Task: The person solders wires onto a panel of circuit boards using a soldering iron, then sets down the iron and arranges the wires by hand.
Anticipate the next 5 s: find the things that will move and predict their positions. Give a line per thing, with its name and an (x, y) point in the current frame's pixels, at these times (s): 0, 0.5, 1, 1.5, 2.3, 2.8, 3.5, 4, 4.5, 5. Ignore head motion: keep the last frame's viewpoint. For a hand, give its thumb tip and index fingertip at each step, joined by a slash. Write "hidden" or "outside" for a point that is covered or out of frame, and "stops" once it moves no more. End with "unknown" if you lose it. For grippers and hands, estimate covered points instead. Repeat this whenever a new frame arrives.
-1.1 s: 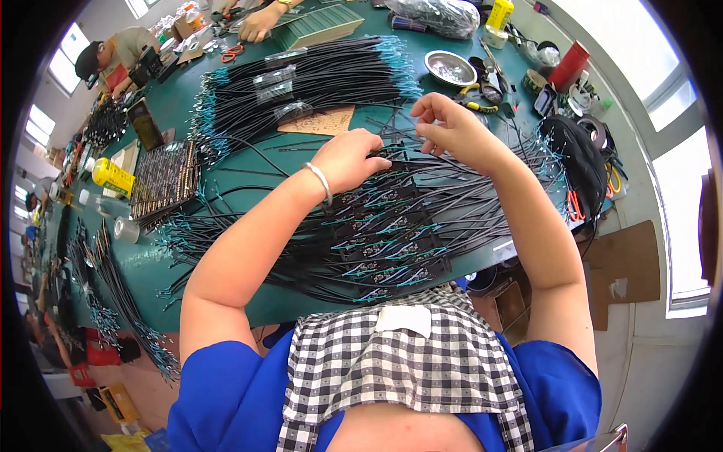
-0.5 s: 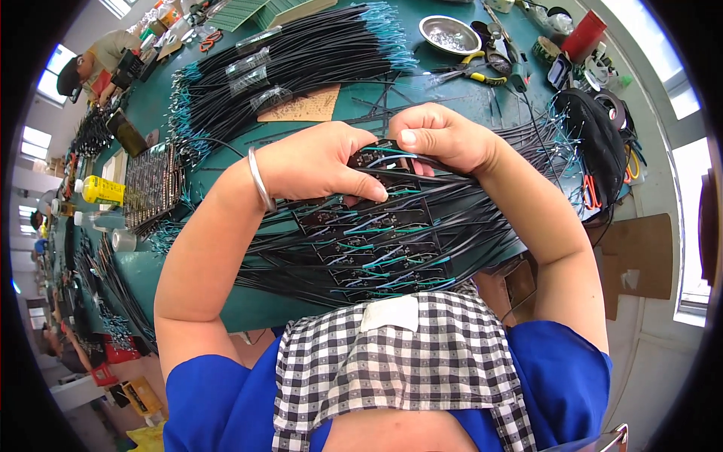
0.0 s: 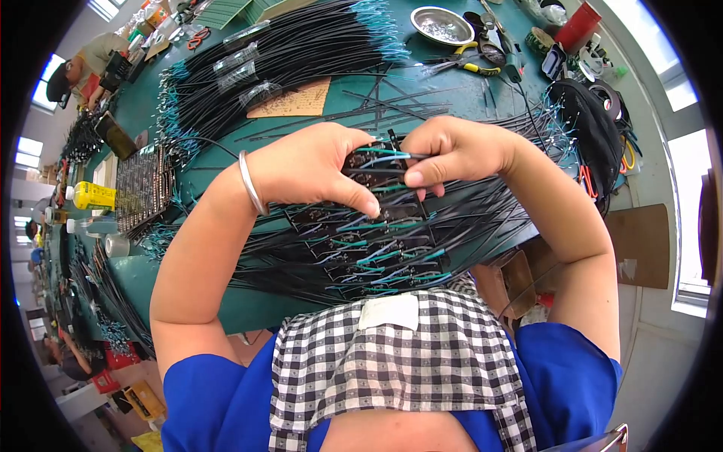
black circuit board panel with attached wires: (378, 212) (369, 218) (362, 215) (362, 213) (372, 209) (368, 213) (370, 218) (369, 214) stops
left hand: (375, 212)/(378, 178) (368, 207)/(360, 179) (352, 217)/(368, 173) (356, 214)/(372, 165) (360, 228)/(345, 184) (358, 235)/(346, 187) (358, 233)/(343, 185) (358, 230)/(335, 182) (342, 214)/(325, 174) (346, 223)/(329, 178)
right hand: (402, 183)/(416, 193) (397, 198)/(401, 196) (395, 217)/(402, 221) (403, 234)/(416, 231) (401, 210)/(411, 211) (410, 232)/(404, 237) (409, 247)/(417, 242) (409, 239)/(415, 236) (402, 221)/(412, 216) (413, 229)/(418, 220)

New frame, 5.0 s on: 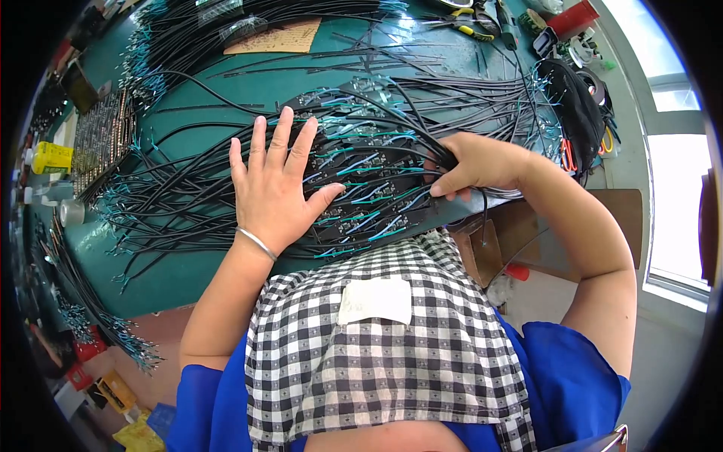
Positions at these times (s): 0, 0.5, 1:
black circuit board panel with attached wires: (364, 172) (333, 196) (322, 207)
left hand: (336, 185)/(312, 121) (251, 163)/(217, 92) (256, 166)/(241, 118)
right hand: (432, 196)/(436, 184) (407, 148)/(410, 154) (378, 115)/(389, 91)

